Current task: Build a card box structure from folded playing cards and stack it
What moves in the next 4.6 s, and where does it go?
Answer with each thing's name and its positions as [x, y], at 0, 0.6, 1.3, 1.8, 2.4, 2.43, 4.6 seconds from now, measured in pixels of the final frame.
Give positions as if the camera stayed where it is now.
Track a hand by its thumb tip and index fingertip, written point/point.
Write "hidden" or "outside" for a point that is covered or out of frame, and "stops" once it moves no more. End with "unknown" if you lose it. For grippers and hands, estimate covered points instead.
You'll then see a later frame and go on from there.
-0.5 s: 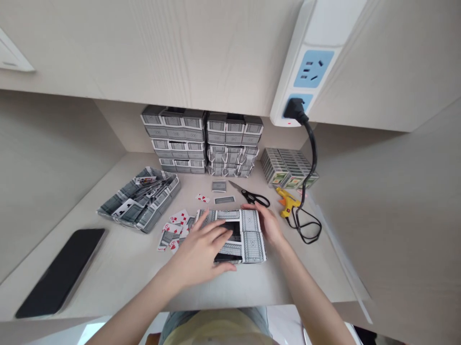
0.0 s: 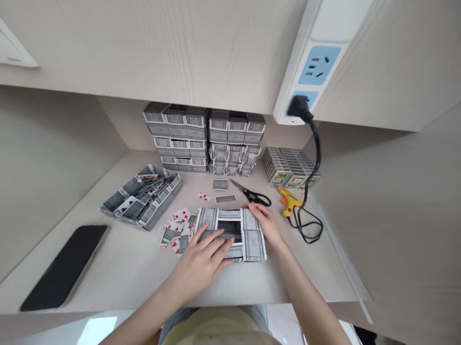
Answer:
playing-card box with square opening: [230, 235] [227, 236] [227, 236] [228, 235] [227, 233] [227, 232] [237, 124]
left hand: [230, 263]/[237, 244] [231, 221]/[237, 204] [232, 222]/[232, 205] [198, 267]/[190, 215] [203, 261]/[195, 220] [203, 261]/[195, 220] [213, 109]/[212, 99]
right hand: [252, 207]/[246, 207] [231, 264]/[230, 233] [229, 267]/[227, 246] [259, 265]/[266, 216] [250, 262]/[252, 229] [250, 262]/[252, 230] [266, 118]/[261, 115]

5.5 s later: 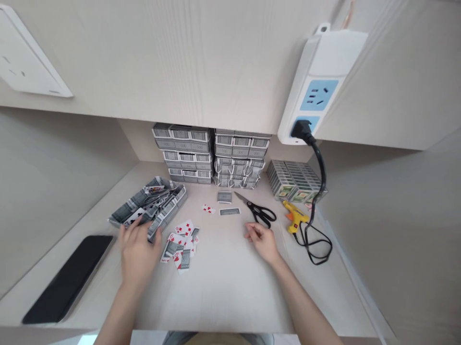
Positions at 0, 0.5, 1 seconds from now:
open card tray filled with folded cards: [149, 206] [159, 206] [161, 203]
left hand: [163, 232]/[160, 223] [177, 229]/[175, 214] [172, 232]/[173, 213]

